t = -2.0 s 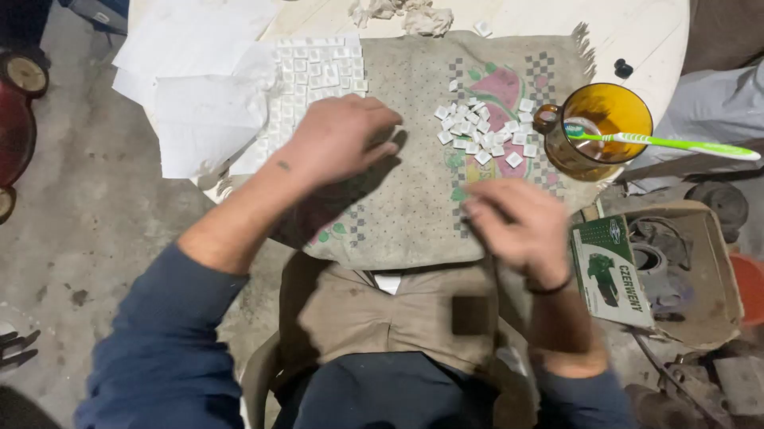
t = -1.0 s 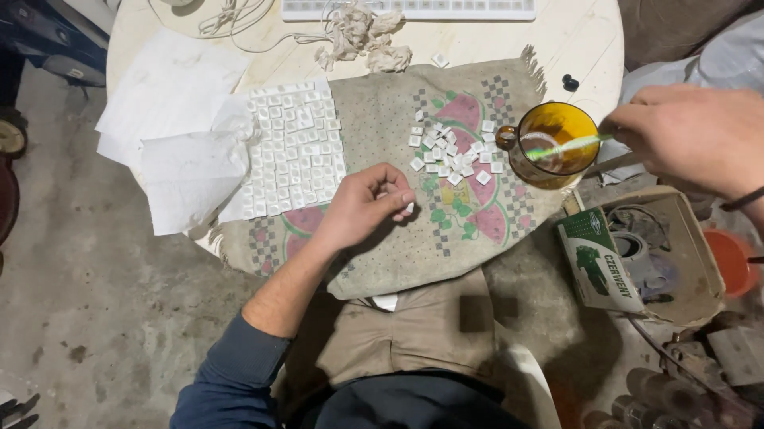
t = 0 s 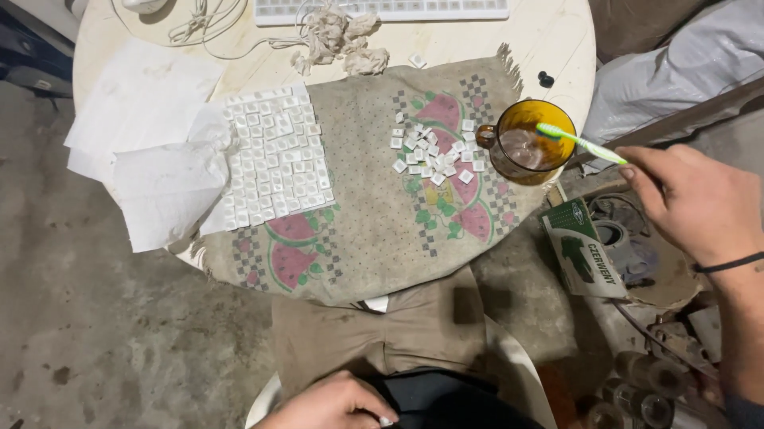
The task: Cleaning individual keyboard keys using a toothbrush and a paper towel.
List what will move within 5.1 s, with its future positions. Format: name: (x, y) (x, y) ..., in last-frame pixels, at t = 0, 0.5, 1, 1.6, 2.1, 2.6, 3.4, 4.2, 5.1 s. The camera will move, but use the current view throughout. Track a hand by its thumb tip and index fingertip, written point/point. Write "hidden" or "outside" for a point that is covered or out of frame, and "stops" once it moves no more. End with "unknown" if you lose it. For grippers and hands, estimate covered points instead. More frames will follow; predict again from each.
green and white toothbrush: (611, 156) (552, 199) (409, 290) (405, 298) (402, 294) (411, 300) (416, 313) (430, 303) (409, 307)
white keycap: (387, 421) (379, 329) (361, 260) (365, 268) (368, 273) (373, 287) (375, 297) (382, 284) (373, 281)
left hand: outside/(388, 418) (373, 339)/(382, 323) (356, 271)/(365, 253) (359, 278)/(368, 261) (368, 286)/(371, 270) (377, 299)/(370, 285) (379, 310)/(361, 299) (378, 294)/(377, 285) (358, 276)/(386, 259)
right hand: (624, 174)/(623, 156) (568, 219)/(563, 189) (430, 303)/(419, 283) (422, 308)/(411, 290) (418, 306)/(408, 292) (427, 310)/(416, 291) (436, 321)/(424, 306) (440, 312)/(438, 301) (431, 323)/(417, 305)

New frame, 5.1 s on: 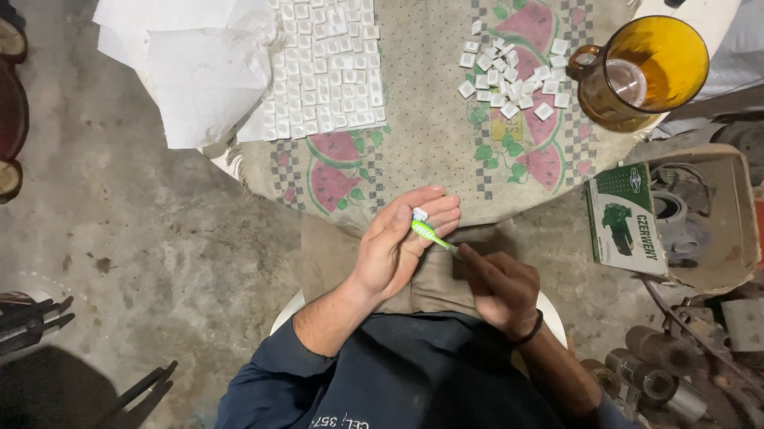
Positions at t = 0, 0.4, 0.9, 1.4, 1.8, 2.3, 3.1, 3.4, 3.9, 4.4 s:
green and white toothbrush: (454, 248) (463, 245) (460, 236) (460, 235) (482, 229) (483, 229) (461, 199) (476, 196) (485, 231) (504, 233)
white keycap: (419, 214) (423, 207) (421, 213) (423, 204) (418, 214) (416, 223) (430, 224) (434, 223) (434, 229) (431, 232)
left hand: (404, 206)/(437, 192) (409, 212)/(421, 197) (420, 224)/(420, 206) (422, 219)/(417, 199) (416, 221)/(408, 174) (418, 236)/(425, 175) (418, 227)/(426, 214) (428, 235)/(434, 213) (436, 244)/(430, 185) (432, 247)/(430, 192)
right hand: (471, 268)/(462, 247) (478, 263)/(472, 238) (473, 259)/(470, 234) (471, 251)/(469, 233) (503, 248)/(494, 227) (502, 241)/(492, 225) (438, 232)/(444, 212) (448, 232)/(457, 208) (501, 240)/(503, 229) (522, 241)/(524, 228)

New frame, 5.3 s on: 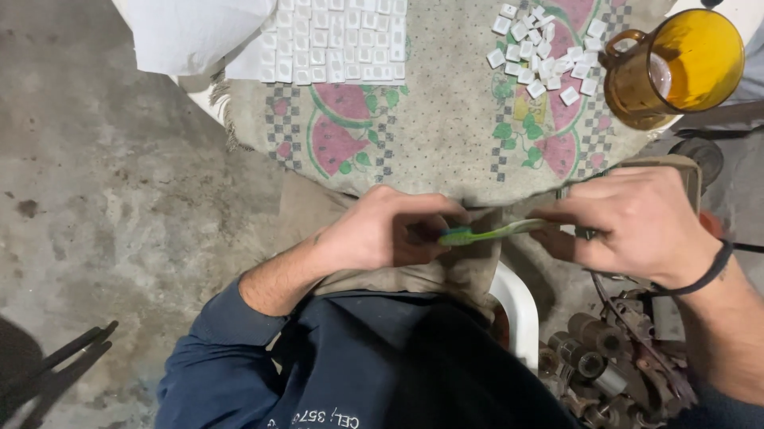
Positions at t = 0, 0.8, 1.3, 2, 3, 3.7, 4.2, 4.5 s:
green and white toothbrush: (516, 226) (529, 145) (418, 93) hidden (527, 124) stops
white keycap: (446, 234) (430, 221) (312, 234) (247, 223) hidden hidden hidden (414, 235)
white paper towel: (197, 29) (197, 29) (197, 29) outside (406, 282) (421, 262) (425, 269) (418, 275)
left hand: (437, 251)/(463, 216) (427, 232)/(437, 221) (315, 244)/(321, 234) (256, 229)/(254, 223) (405, 241)/(409, 231) (403, 225)/(415, 190) (411, 242)/(417, 218) (408, 251)/(405, 242)
right hand: (547, 231)/(547, 207) (539, 158)/(543, 145) (407, 112)/(411, 86) (333, 32)/(316, 14) (421, 241)/(422, 215) (418, 235)/(414, 222) (426, 241)/(422, 225) (416, 253)/(426, 235)

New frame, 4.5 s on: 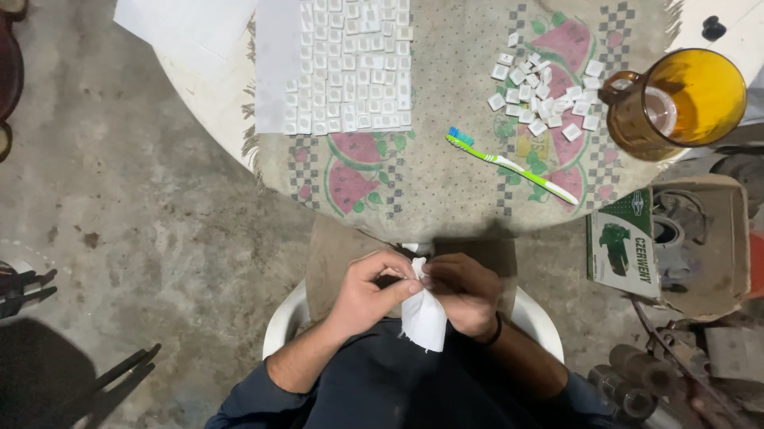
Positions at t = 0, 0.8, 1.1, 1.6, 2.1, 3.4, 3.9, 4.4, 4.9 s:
left hand: (415, 285)/(412, 276) (401, 282)/(417, 277) (422, 300)/(436, 271) (406, 278)/(412, 261) (411, 282)/(419, 269) (413, 283)/(417, 271) (421, 284)/(421, 272) (411, 276)/(414, 265) (420, 285)/(421, 284)
right hand: (423, 287)/(431, 269) (423, 289)/(433, 269) (420, 289)/(436, 277) (419, 284)/(428, 270) (423, 285)/(433, 273) (433, 284)/(439, 278) (433, 286)/(437, 282) (421, 282)/(427, 270) (440, 294)/(437, 277)

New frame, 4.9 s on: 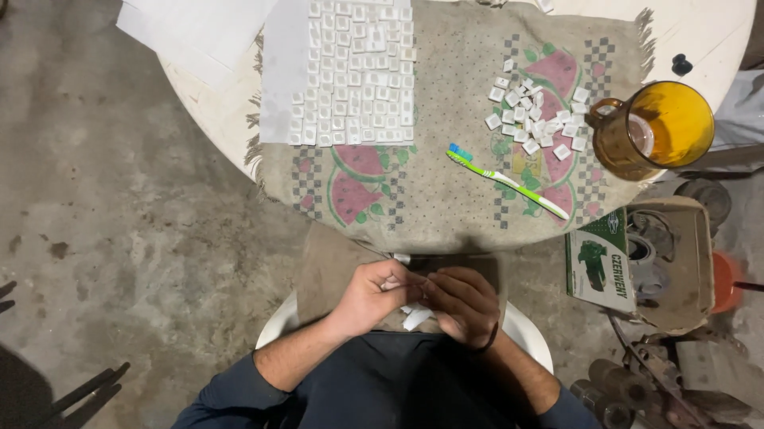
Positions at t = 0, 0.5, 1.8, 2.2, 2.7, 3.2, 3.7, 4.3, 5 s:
white keycap: (421, 286) (412, 288) (411, 252) (415, 251) (432, 180) (367, 194) (369, 197) (318, 75) (313, 87)
white paper towel: (415, 313) (410, 310) (410, 264) (427, 263) (410, 284) (349, 235) (387, 256) (390, 247) (383, 251)
left hand: (412, 293)/(413, 292) (406, 296)/(408, 285) (404, 244)/(408, 252) (419, 283)/(427, 263) (400, 291)/(401, 281) (350, 247)/(354, 243) (386, 260)/(383, 261) (393, 257)/(401, 251) (390, 261)/(395, 253)
right hand: (432, 301)/(429, 284) (414, 292)/(421, 275) (418, 261)/(417, 253) (419, 270)/(421, 240) (436, 187)/(432, 173) (389, 214)/(385, 201) (384, 210)/(369, 194) (325, 84)/(322, 66) (321, 84)/(312, 80)

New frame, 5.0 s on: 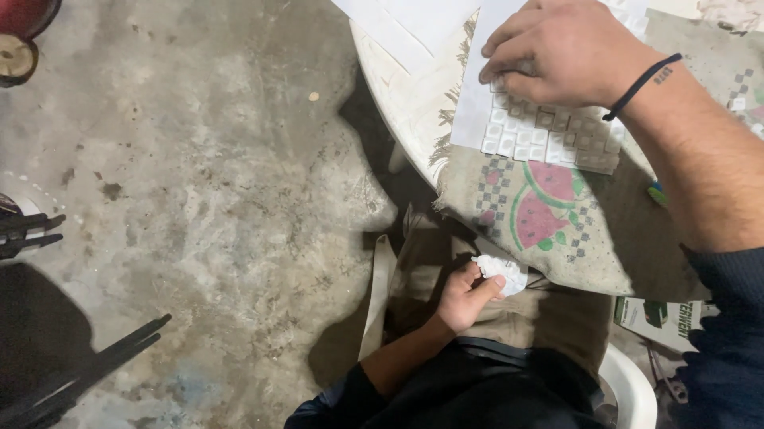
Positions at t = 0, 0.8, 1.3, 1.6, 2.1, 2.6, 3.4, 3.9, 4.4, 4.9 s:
white paper towel: (501, 274) (497, 277) (612, 332) (645, 287) (586, 205) stops
white keycap: outside outside outside outside outside outside outside outside outside (746, 321)
left hand: (501, 283)/(505, 274) (491, 295)/(490, 288) (576, 350)/(599, 346) (557, 300)/(546, 300) (502, 198)/(501, 155) (501, 241)/(510, 233) (560, 284)/(573, 279) (558, 286)/(567, 278) (734, 333)/outside (714, 316)/(750, 303)
right hand: (508, 83)/(494, 74) (575, 185)/(563, 172) (623, 356)/(639, 309) (689, 357)/(724, 375) outside outside outside outside (739, 333)/outside (697, 316)/(729, 258)

